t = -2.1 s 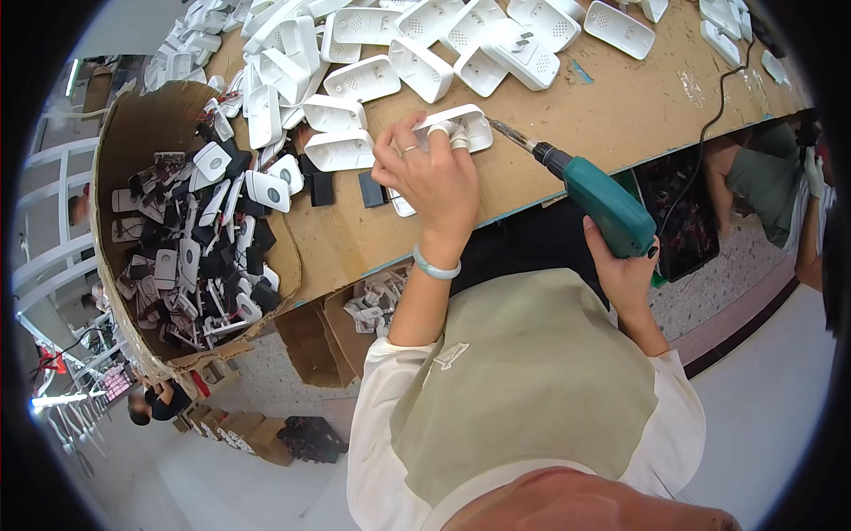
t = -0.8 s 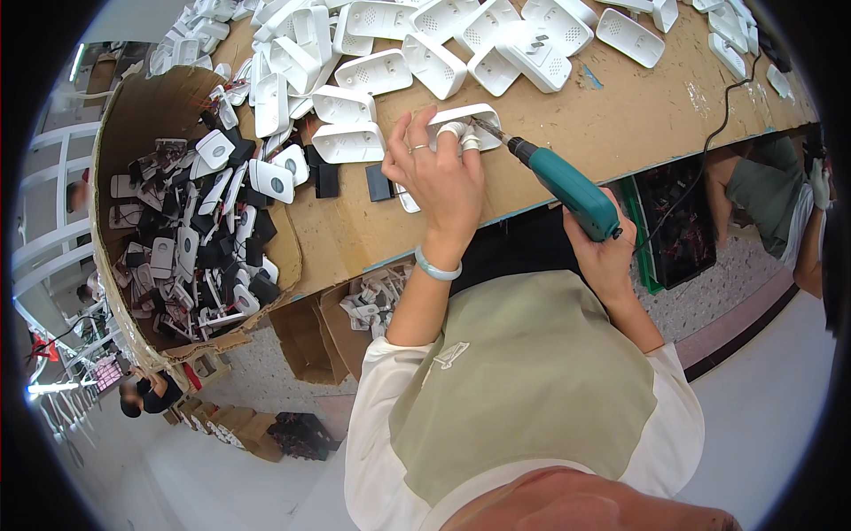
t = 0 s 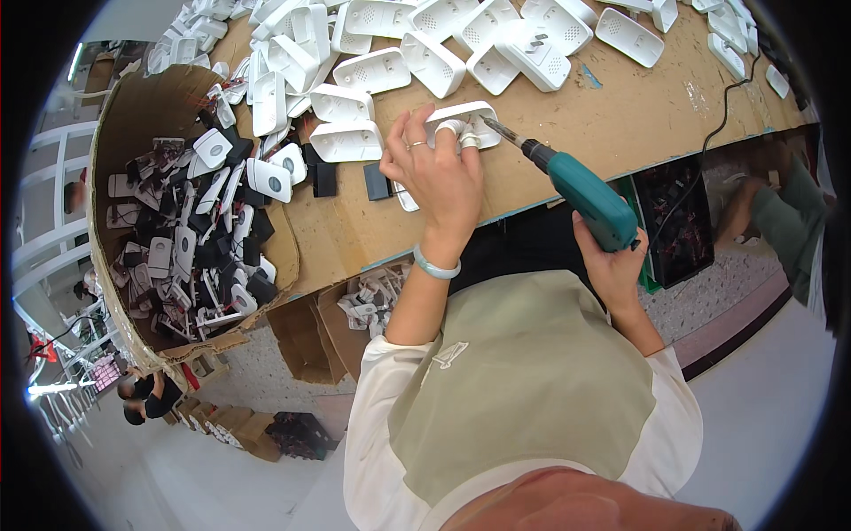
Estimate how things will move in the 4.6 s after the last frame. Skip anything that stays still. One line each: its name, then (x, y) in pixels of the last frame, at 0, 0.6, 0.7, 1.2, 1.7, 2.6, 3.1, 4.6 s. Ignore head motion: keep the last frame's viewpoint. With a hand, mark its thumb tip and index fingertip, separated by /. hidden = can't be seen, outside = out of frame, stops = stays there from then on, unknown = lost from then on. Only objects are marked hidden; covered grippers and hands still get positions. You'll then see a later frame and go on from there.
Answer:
teal soldering gun: (589, 198) (620, 200) (629, 198) (624, 171) (628, 176) (680, 150) (659, 144) (635, 139)
white plastic shell: (461, 126) (457, 128) (464, 139) (375, 322) hidden hidden hidden hidden
white plastic shell: (347, 141) (347, 141) (347, 141) (347, 141) (347, 141) (451, 148) (444, 128) (444, 128)
white cover with wired black module: (408, 195) (403, 195) (401, 198) (375, 350) hidden hidden hidden hidden
white cover with wired black module: (269, 181) (269, 181) (269, 181) (269, 181) (269, 181) (262, 178) (258, 177) (351, 253)
white green-striped cover with black module: (289, 163) (289, 163) (289, 163) (289, 163) (289, 163) (280, 172) (274, 178) (293, 236)
left hand: (462, 144)/(455, 135) (455, 147)/(444, 142) (458, 155)/(448, 144) (374, 331)/(374, 321) (379, 289)/(357, 291) (475, 173)/(457, 140) (322, 152)/(277, 178) (325, 244)/(316, 251)
right hand: (577, 218)/(585, 201) (593, 221)/(602, 210) (598, 215)/(610, 200) (592, 195)/(602, 179) (590, 199)/(600, 182) (629, 172)/(646, 146) (628, 163)/(637, 144) (600, 164)/(610, 140)

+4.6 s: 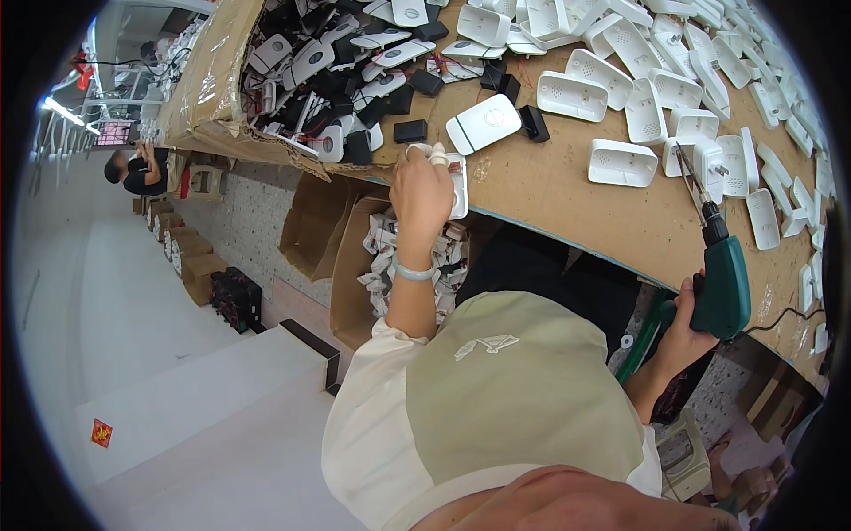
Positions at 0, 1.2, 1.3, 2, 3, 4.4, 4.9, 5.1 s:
teal soldering gun: (723, 284) (718, 280) (718, 279) (702, 305) (659, 266) (664, 270) (670, 286) (671, 289)
white cover with wired black module: (452, 186) (426, 163) (425, 164) (516, 158) (530, 157) stops
left hand: (443, 160)/(427, 160) (422, 157)/(415, 141) (415, 151)/(408, 136) (572, 177)/(588, 159) (606, 175)/(605, 174) (604, 173)/(605, 172) (602, 176)/(603, 171) (596, 181)/(601, 167)
right hand: (690, 281)/(707, 271) (683, 279)/(700, 270) (682, 279)/(700, 270) (671, 299)/(687, 293) (647, 279)/(662, 268) (649, 282)/(664, 271) (653, 293)/(666, 284) (653, 295)/(666, 286)

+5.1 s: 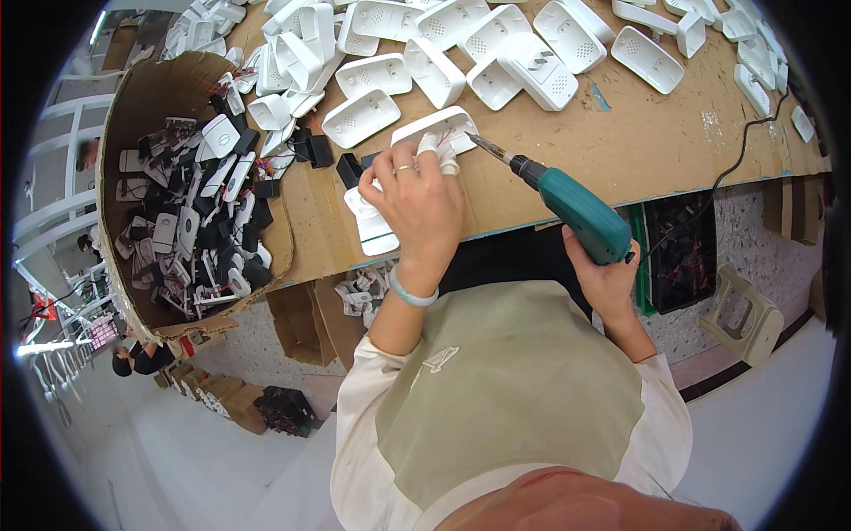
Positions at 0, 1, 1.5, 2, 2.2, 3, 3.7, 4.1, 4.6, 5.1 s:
teal soldering gun: (584, 212) (565, 218) (553, 208) (549, 206) (550, 206) (556, 214) (609, 212) (625, 198) (615, 198) (653, 198)
white plastic shell: (436, 131) (432, 143) (435, 142) (436, 141) (436, 142) (438, 141) (436, 142) (275, 239) hidden hidden
white cover with wired black module: (366, 200) (372, 212) (378, 213) (379, 213) (379, 213) (379, 213) (376, 205) (341, 265) hidden hidden
left hand: (436, 169)/(431, 153) (439, 164)/(433, 155) (445, 155)/(435, 152) (445, 156)/(437, 153) (446, 158)/(436, 154) (448, 157)/(436, 154) (440, 165)/(430, 150) (261, 257)/(264, 208) (383, 318)/(377, 315) (365, 207)/(351, 181)
right hand: (567, 232)/(575, 214) (556, 234)/(564, 215) (548, 230)/(555, 208) (547, 228)/(553, 208) (547, 232)/(555, 210) (549, 235)/(558, 215) (574, 230)/(601, 217) (590, 215)/(606, 201) (574, 217)/(585, 207) (605, 214)/(618, 204)

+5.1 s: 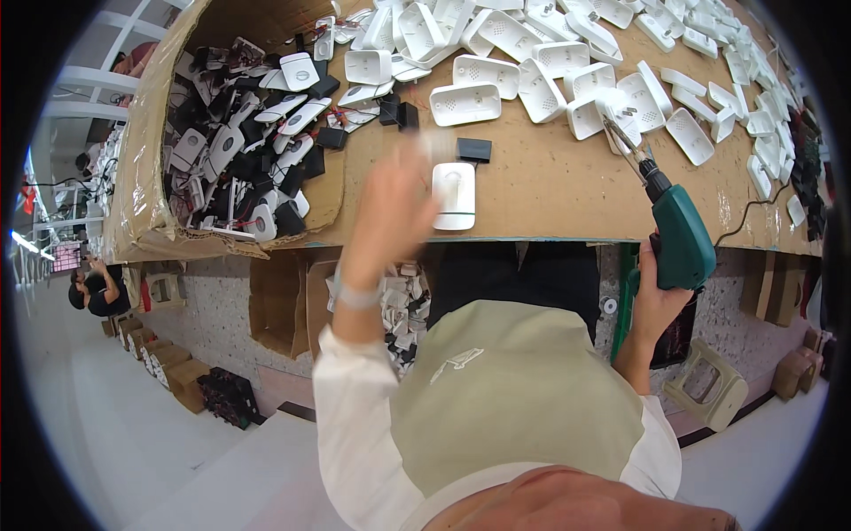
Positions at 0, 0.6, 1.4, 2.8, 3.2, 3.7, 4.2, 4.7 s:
teal soldering gun: (682, 235) (682, 252) (678, 242) (603, 219) (597, 216) (594, 213) (591, 212) (604, 225)
white plastic shell: (465, 105) (529, 139) (520, 138) stops
white green-striped cover with black module: (453, 195) (453, 195) (426, 187) (472, 169) stops
left hand: (440, 185)/(434, 157) (518, 141)/(511, 128) (417, 205)/(388, 181) (514, 159)/(502, 157) stops
right hand: (645, 242)/(654, 237) (650, 256)/(663, 250) (646, 248)/(655, 243) (595, 236)/(607, 221) (591, 233)/(602, 217) (589, 231)/(600, 215) (589, 233)/(601, 218) (598, 243)/(609, 227)

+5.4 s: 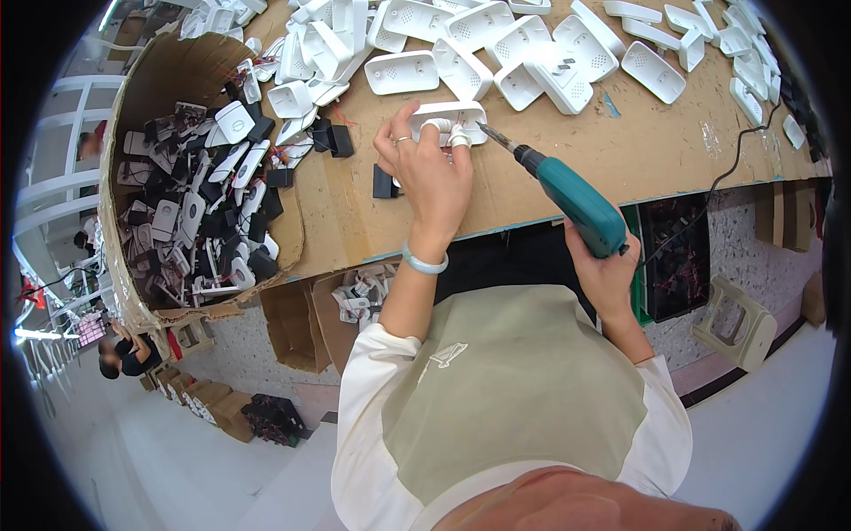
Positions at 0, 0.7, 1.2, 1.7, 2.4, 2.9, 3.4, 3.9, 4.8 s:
teal soldering gun: (581, 203) (555, 181) (554, 181) (576, 189) (638, 193) (617, 195) (644, 180) (645, 170) (652, 185)
white plastic shell: (448, 123) (450, 122) (451, 123) (450, 122) (456, 200) (383, 326) hidden hidden hidden
white plastic shell: (289, 100) (289, 100) (289, 100) (289, 100) (289, 100) (289, 100) (296, 95) (431, 139) (469, 141)
white green-striped cover with black module: (398, 182) (399, 182) (400, 182) (400, 181) (457, 243) hidden hidden hidden hidden
left hand: (456, 145)/(444, 140) (456, 145)/(448, 135) (456, 145)/(448, 135) (455, 144)/(447, 135) (447, 215)/(438, 198) (381, 333)/(385, 330) (303, 96)/(278, 85) (440, 207)/(443, 194) (339, 125)/(337, 126)
right hand: (570, 222)/(580, 204) (555, 205)/(563, 184) (556, 205)/(565, 187) (567, 212)/(575, 194) (609, 212)/(618, 197) (584, 218)/(597, 202) (607, 201)/(619, 190) (609, 189)/(619, 183) (616, 202)/(628, 192)

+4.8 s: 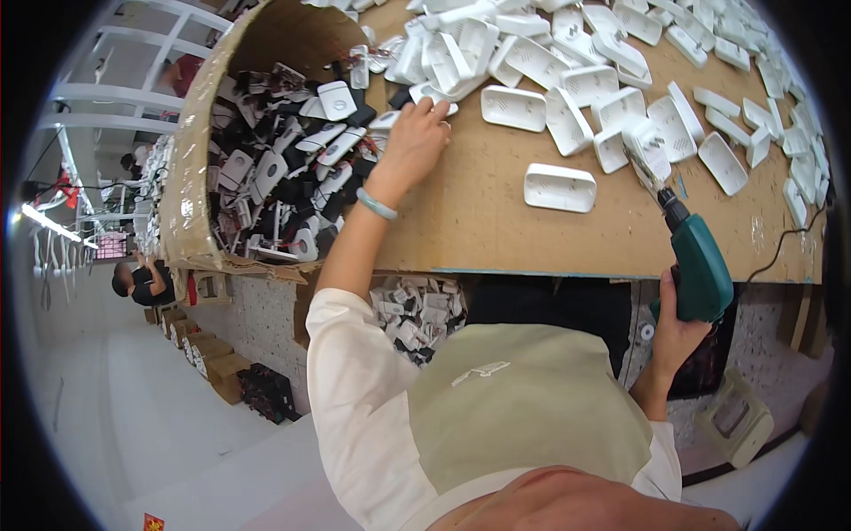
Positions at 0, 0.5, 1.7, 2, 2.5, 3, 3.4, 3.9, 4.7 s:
teal soldering gun: (701, 265) (693, 266) (693, 281) (684, 288) (636, 294) (623, 278) (623, 278) (621, 277) (649, 297)
white cover with wired black module: (432, 100) (433, 101) (456, 168) (469, 205) (493, 215) stops
left hand: (439, 136)/(436, 137) (429, 144)/(433, 130) (420, 167)/(384, 156) (510, 210)/(498, 174) (549, 202)/(553, 195) (554, 205)/(551, 202) (554, 206)/(550, 206) (554, 206)/(550, 206) (555, 205)/(550, 198)
right hand: (668, 274)/(679, 267) (660, 274)/(669, 267) (657, 290)/(671, 281) (653, 298)/(667, 289) (625, 304)/(637, 292) (616, 295)/(627, 281) (614, 298)/(629, 283) (615, 296)/(631, 283) (628, 306)/(639, 295)

